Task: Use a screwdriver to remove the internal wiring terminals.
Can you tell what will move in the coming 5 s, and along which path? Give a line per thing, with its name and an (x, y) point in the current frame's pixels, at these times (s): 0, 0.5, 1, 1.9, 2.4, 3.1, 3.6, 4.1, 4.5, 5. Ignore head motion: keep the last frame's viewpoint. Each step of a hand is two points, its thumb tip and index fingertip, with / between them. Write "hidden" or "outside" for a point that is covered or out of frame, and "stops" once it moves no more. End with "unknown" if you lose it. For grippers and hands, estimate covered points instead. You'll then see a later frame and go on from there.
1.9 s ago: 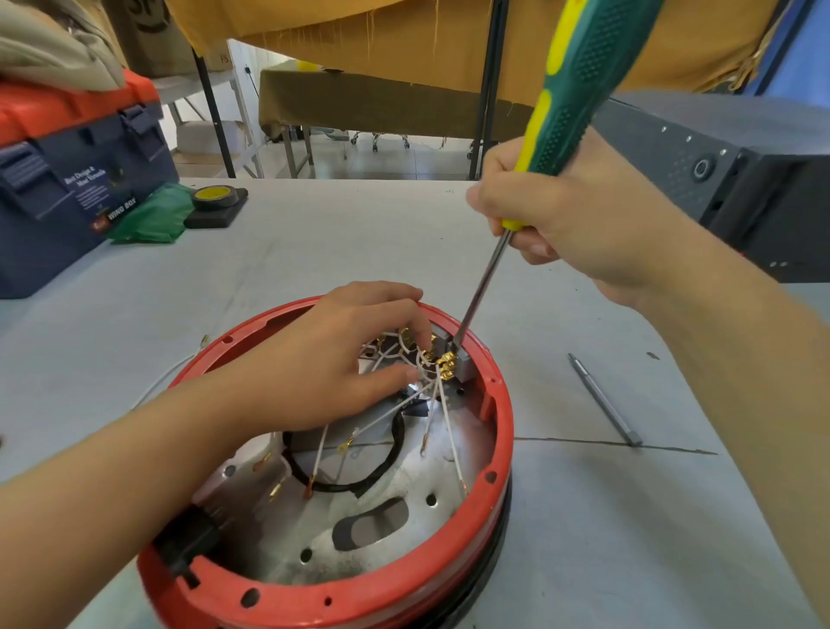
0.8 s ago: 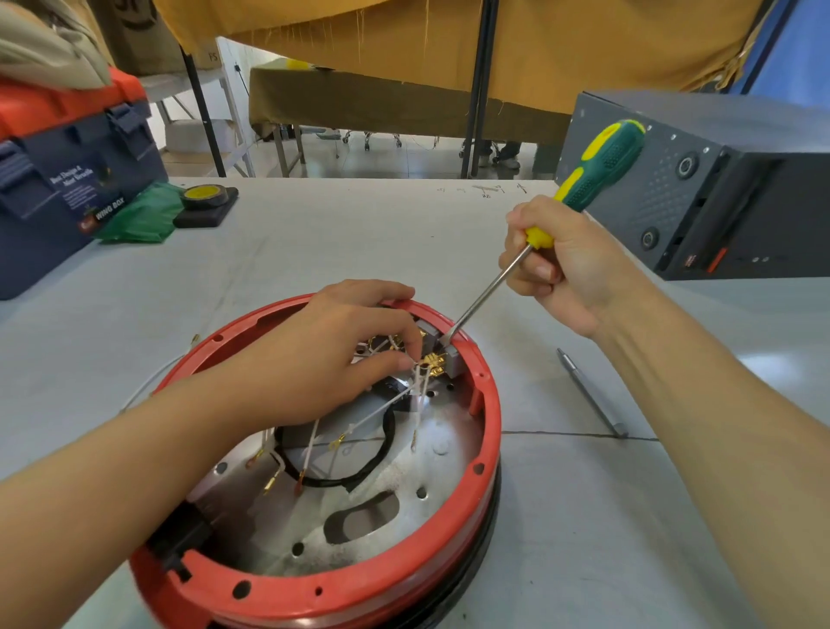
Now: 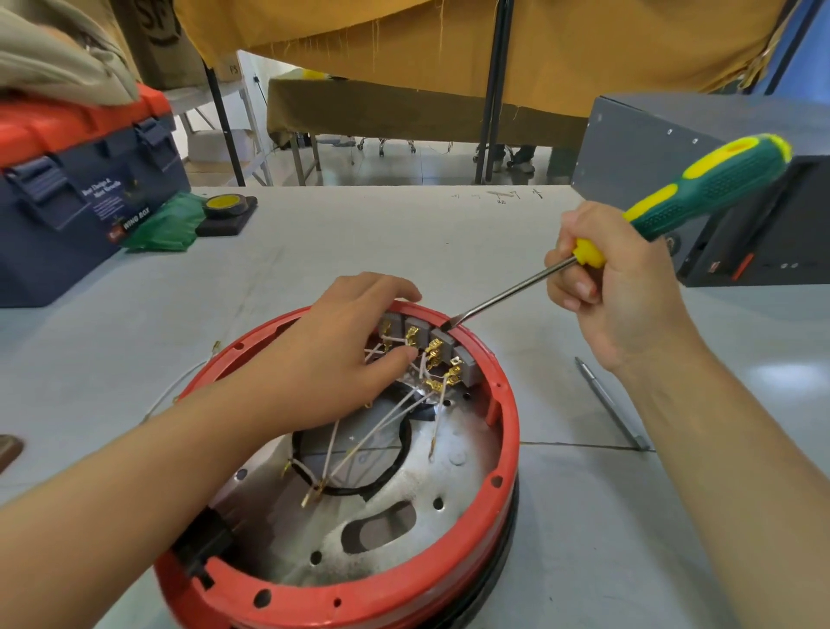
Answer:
green and yellow screwdriver: (603, 245) (625, 252) (618, 237) (601, 220) (643, 278) (653, 296) (622, 267) (642, 276) (648, 277) (660, 272)
left hand: (422, 345)/(431, 292) (441, 365)/(452, 306) (455, 369)/(461, 312) (458, 374)/(456, 379) (458, 375)/(451, 380) (455, 374)/(448, 383) (457, 372)/(451, 379) (451, 373)/(450, 382) (428, 348)/(415, 296) (453, 357)/(469, 305)
right hand: (561, 219)/(576, 251) (572, 223)/(596, 268) (553, 220)/(579, 257) (535, 221)/(571, 249) (582, 258)/(615, 293) (609, 270)/(623, 299) (587, 227)/(592, 267) (613, 237)/(614, 275) (608, 235)/(609, 281) (605, 245)/(629, 284)

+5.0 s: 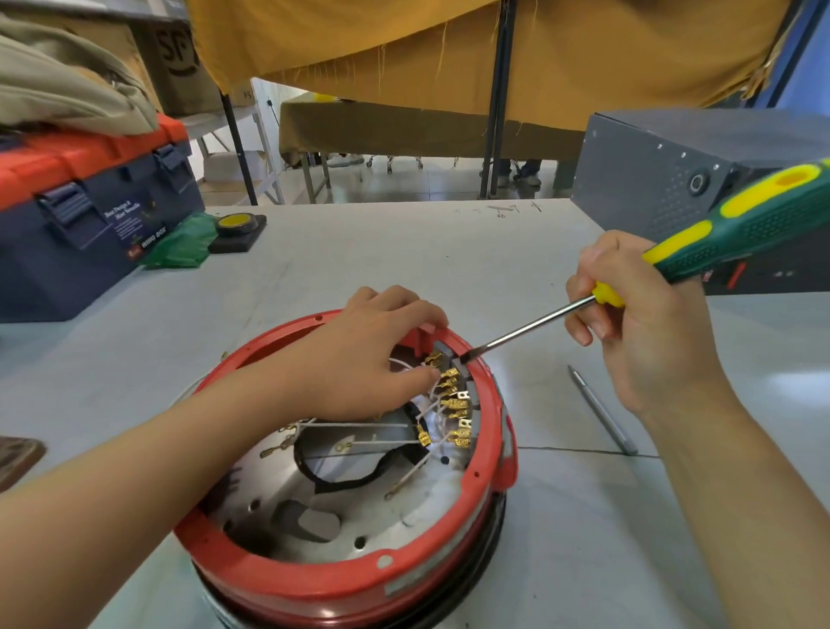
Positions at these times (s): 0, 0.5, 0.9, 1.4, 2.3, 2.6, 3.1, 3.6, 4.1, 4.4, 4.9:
green and yellow screwdriver: (629, 281) (598, 238) (572, 239) (462, 231) (585, 333) (614, 359) (620, 355) (622, 335) (603, 352) (586, 338) (611, 293)
left hand: (443, 363)/(459, 315) (442, 368)/(447, 349) (442, 369)/(446, 368) (445, 369)/(445, 374) (444, 367)/(447, 374) (445, 365)/(447, 372) (447, 364)/(448, 369) (438, 348)/(438, 355) stops
right hand: (580, 257)/(601, 293) (533, 231)/(567, 264) (503, 234)/(541, 273) (419, 239)/(482, 258) (531, 306)/(558, 352) (577, 313)/(597, 368) (572, 317)/(591, 365) (564, 298)/(579, 344) (527, 321)/(553, 366) (514, 311)/(545, 352) (551, 277)/(567, 316)

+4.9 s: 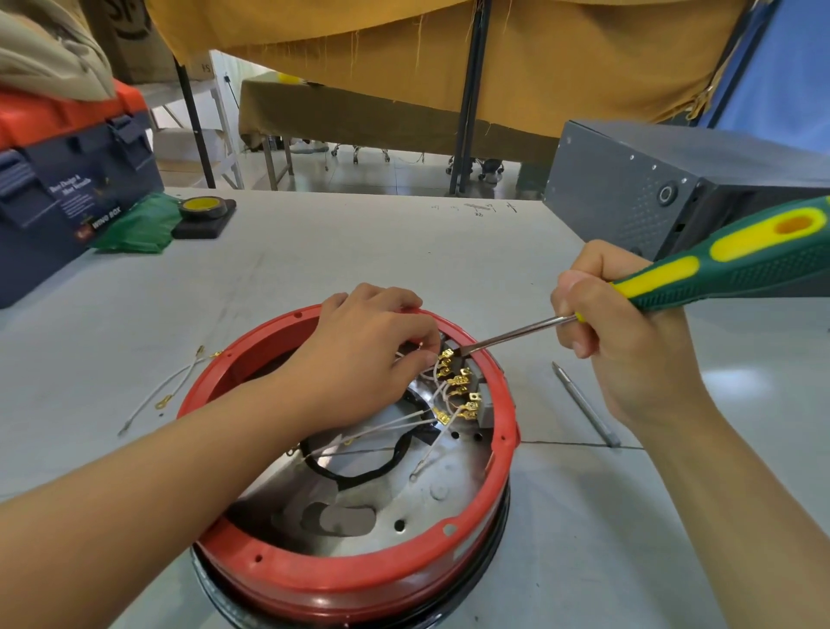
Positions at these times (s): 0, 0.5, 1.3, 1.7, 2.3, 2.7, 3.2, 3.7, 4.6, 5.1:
green and yellow screwdriver: (622, 296) (628, 290) (576, 233) (590, 241) (588, 259) (604, 250) (598, 250) (563, 289) (630, 292) (555, 312)
right hand: (565, 278)/(578, 316) (583, 261)/(596, 301) (508, 234)/(539, 266) (534, 236)/(561, 264) (546, 249)/(567, 275) (552, 236)/(575, 272) (542, 239)/(564, 271) (507, 289)/(526, 311) (581, 266)/(589, 302) (504, 304)/(522, 335)

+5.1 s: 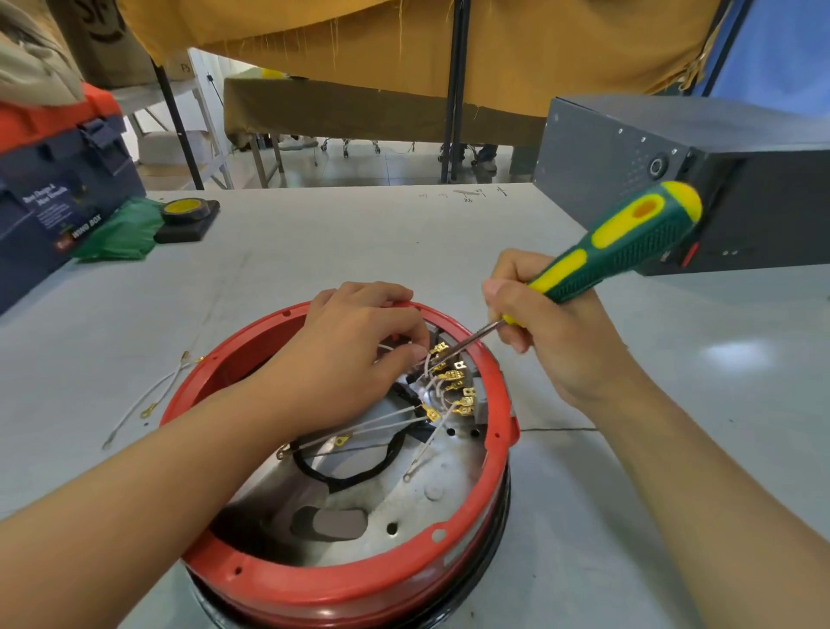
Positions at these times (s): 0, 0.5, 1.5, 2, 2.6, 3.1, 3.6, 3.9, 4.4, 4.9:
green and yellow screwdriver: (537, 296) (614, 275) (613, 278) (603, 279) (614, 267) (604, 248) (549, 198) (553, 199) (572, 224) (587, 233)
right hand: (484, 290)/(504, 321) (570, 248)/(580, 286) (562, 252)/(578, 288) (555, 258)/(565, 293) (561, 240)/(572, 283) (545, 229)/(571, 267) (488, 205)/(522, 230) (492, 202)/(523, 231) (520, 217)/(540, 243) (543, 218)/(565, 248)

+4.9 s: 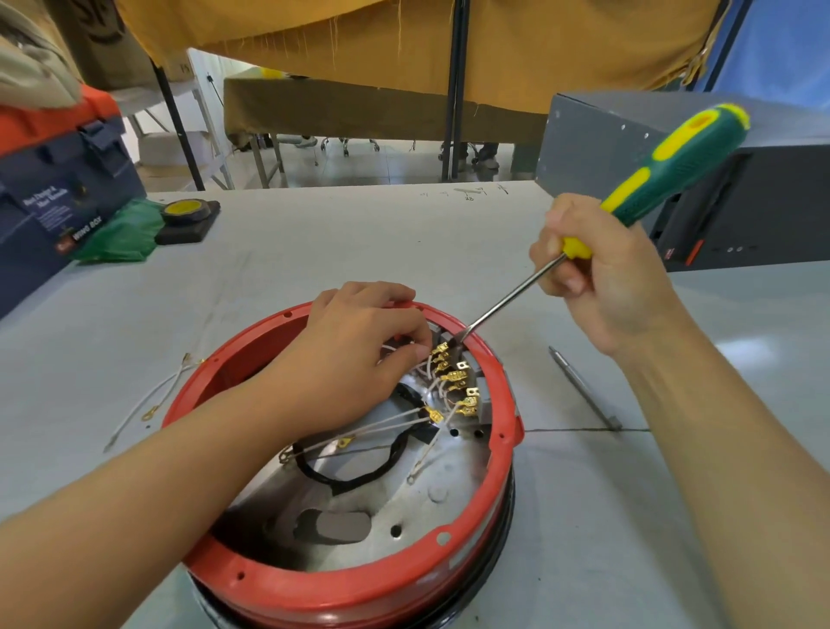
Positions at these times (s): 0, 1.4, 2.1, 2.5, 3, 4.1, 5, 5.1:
green and yellow screwdriver: (591, 231) (574, 228) (599, 223) (589, 219) (574, 224) (575, 235) (514, 217) (507, 221)
right hand: (547, 217)/(569, 246) (526, 216)/(548, 244) (547, 206)/(568, 237) (527, 209)/(550, 244) (503, 217)/(538, 254) (525, 221)/(546, 250) (446, 235)/(502, 257) (440, 240)/(497, 256)

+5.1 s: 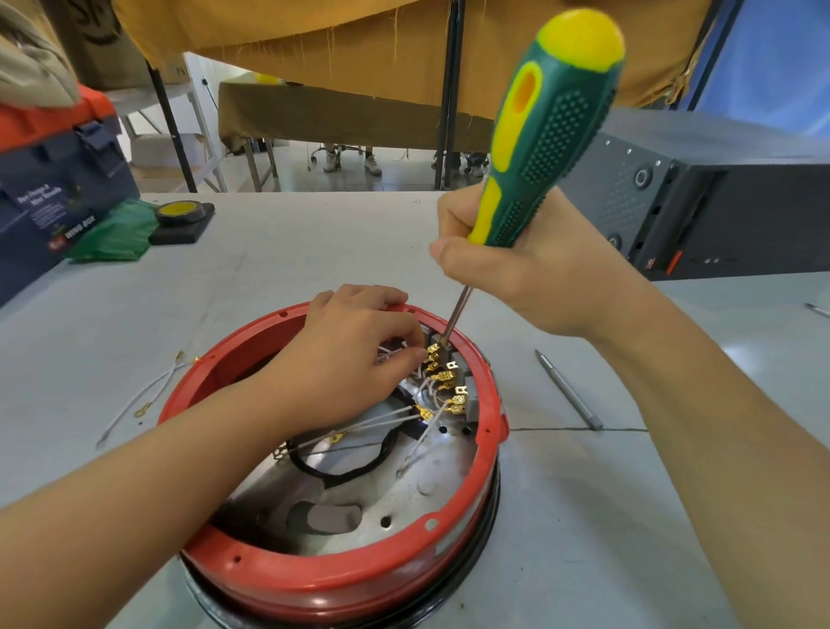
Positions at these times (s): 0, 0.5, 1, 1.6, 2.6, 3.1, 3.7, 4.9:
green and yellow screwdriver: (495, 227) (578, 243) (591, 263) (603, 253) (556, 217) (558, 242) (562, 216) (570, 242)
right hand: (432, 244)/(486, 260) (516, 235)/(540, 266) (549, 243)/(569, 275) (554, 234)/(576, 266) (501, 215)/(524, 241) (516, 231)/(533, 258) (502, 207)/(525, 241) (526, 230)/(543, 258)

